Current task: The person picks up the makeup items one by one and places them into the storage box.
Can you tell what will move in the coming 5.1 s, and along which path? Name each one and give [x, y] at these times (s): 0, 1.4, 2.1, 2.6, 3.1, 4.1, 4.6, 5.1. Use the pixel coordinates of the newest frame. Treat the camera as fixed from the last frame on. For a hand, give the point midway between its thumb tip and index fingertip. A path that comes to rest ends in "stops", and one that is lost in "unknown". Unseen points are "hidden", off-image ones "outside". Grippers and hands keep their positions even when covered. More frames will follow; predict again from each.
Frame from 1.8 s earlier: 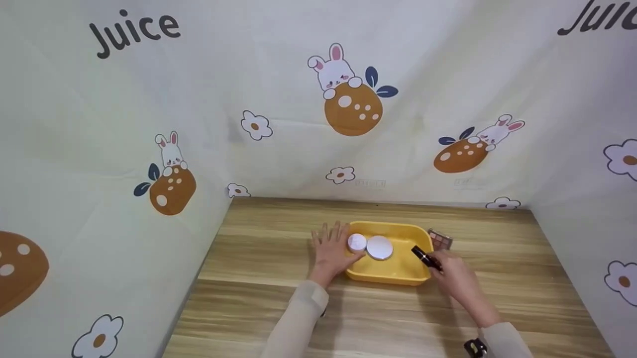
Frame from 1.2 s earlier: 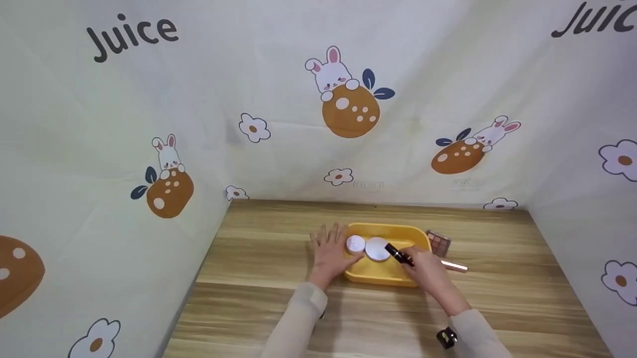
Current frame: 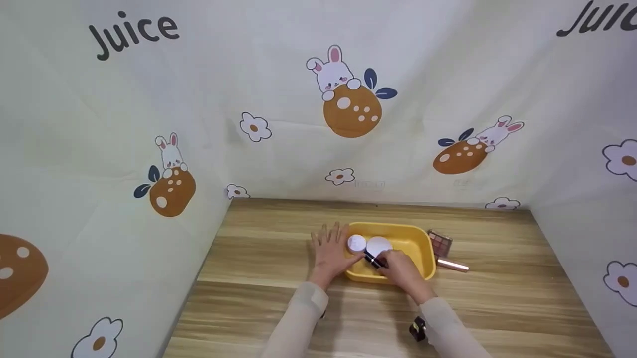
right hand: [373, 270] [375, 273] [382, 267] [389, 260] [394, 254] [412, 241] [427, 238] [436, 242]

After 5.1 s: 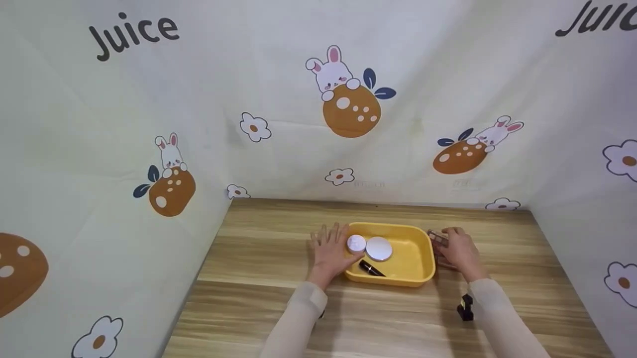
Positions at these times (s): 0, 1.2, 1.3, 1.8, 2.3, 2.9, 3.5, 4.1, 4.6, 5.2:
eyeshadow palette: [438, 240] [437, 241] [437, 239] [437, 228] [431, 224] [408, 230] [401, 244] [399, 248] stops
right hand: [436, 242] [431, 247] [432, 245] [436, 233] [430, 227] [407, 235] [399, 247] [398, 252] stops

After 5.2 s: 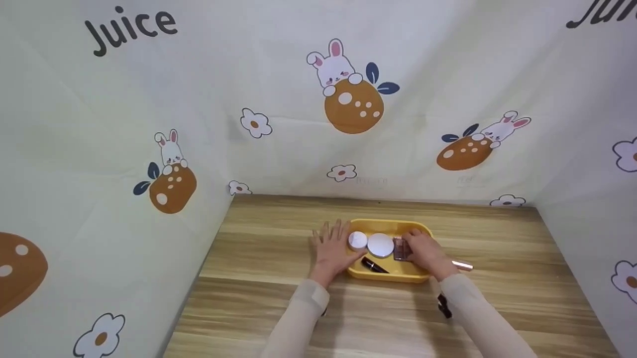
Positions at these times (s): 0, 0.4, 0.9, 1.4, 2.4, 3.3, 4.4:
rose gold lip gloss tube: [459, 265] [459, 265] [459, 265] [459, 265] [453, 263] [447, 248] [410, 247]
right hand: [403, 251] [410, 241] [426, 236] [437, 244] [447, 264] [442, 246] [404, 246]

